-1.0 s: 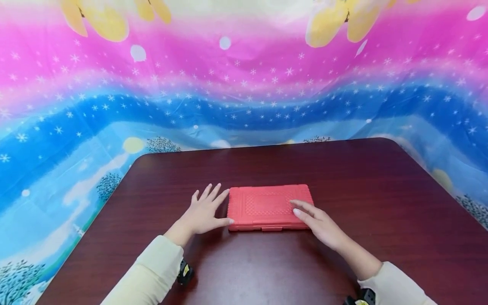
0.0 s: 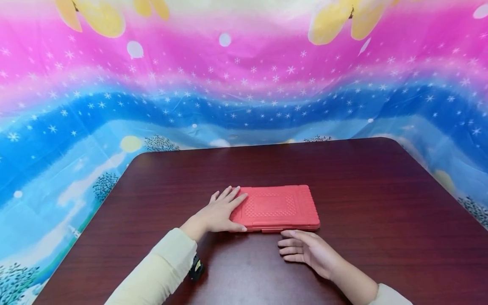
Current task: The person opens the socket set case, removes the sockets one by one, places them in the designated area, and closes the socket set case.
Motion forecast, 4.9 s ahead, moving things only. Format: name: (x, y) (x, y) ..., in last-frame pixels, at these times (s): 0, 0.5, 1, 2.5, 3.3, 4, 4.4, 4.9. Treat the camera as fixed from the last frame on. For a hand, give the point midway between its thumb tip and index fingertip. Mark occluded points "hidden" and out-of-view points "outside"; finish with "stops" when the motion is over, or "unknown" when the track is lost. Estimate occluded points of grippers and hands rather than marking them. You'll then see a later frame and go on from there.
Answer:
left hand: (249, 211) (249, 215) (248, 214) (248, 212) (247, 214) (245, 211) (243, 206) (236, 200)
right hand: (288, 234) (288, 233) (287, 232) (279, 227) (304, 222) (310, 212) (309, 208) (309, 196)

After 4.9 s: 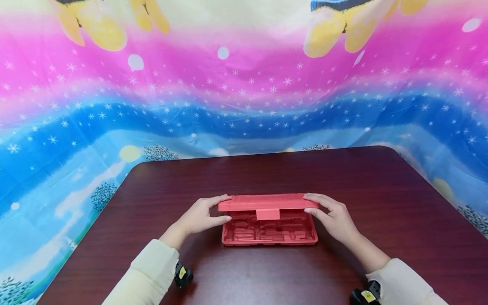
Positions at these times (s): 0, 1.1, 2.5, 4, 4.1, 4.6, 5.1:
red plastic socket set case: (269, 219) (268, 212) (265, 207) (267, 216) stops
left hand: (234, 208) (240, 231) (243, 238) unknown
right hand: (308, 204) (306, 179) (302, 162) (299, 181) (298, 181) (297, 177) (289, 178)

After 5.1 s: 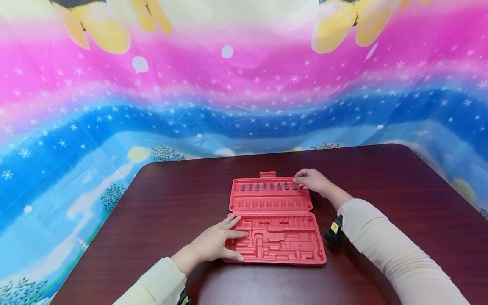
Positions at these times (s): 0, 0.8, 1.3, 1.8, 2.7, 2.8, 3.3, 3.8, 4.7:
small metal bit socket: (294, 186) (293, 183) (292, 184) (293, 185) (292, 184) (292, 184) (297, 184) (313, 186) (333, 196)
right hand: (297, 179) (295, 183) (296, 182) (298, 183) (297, 182) (298, 180) (302, 178) (318, 181) (338, 189)

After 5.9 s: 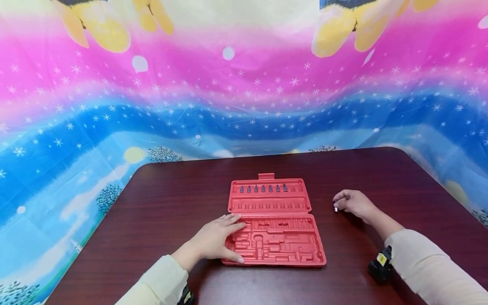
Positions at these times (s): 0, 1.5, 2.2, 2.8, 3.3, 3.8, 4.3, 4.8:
right hand: (337, 203) (335, 204) (335, 196) (313, 187) (299, 182) (288, 180) stops

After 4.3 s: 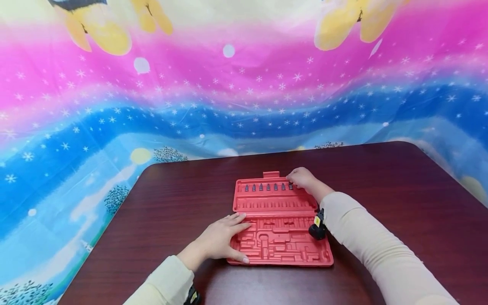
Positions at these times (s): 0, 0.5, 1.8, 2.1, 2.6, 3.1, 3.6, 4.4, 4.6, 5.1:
small metal bit socket: (291, 186) (290, 187) (293, 184) (298, 181) (312, 183) (330, 189) (343, 196) (351, 206) stops
right hand: (291, 179) (292, 181) (295, 176) (300, 175) (315, 177) (334, 182) (347, 190) (353, 201) stops

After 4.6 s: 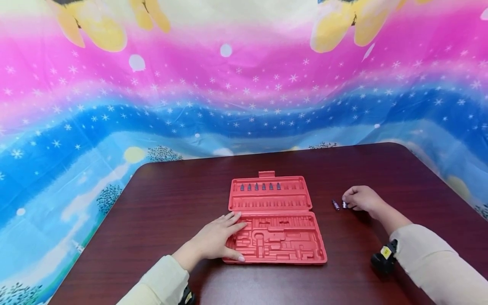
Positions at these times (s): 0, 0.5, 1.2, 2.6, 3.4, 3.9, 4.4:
right hand: (346, 200) (345, 203) (344, 202) (312, 185) (286, 179) (280, 179) (280, 178)

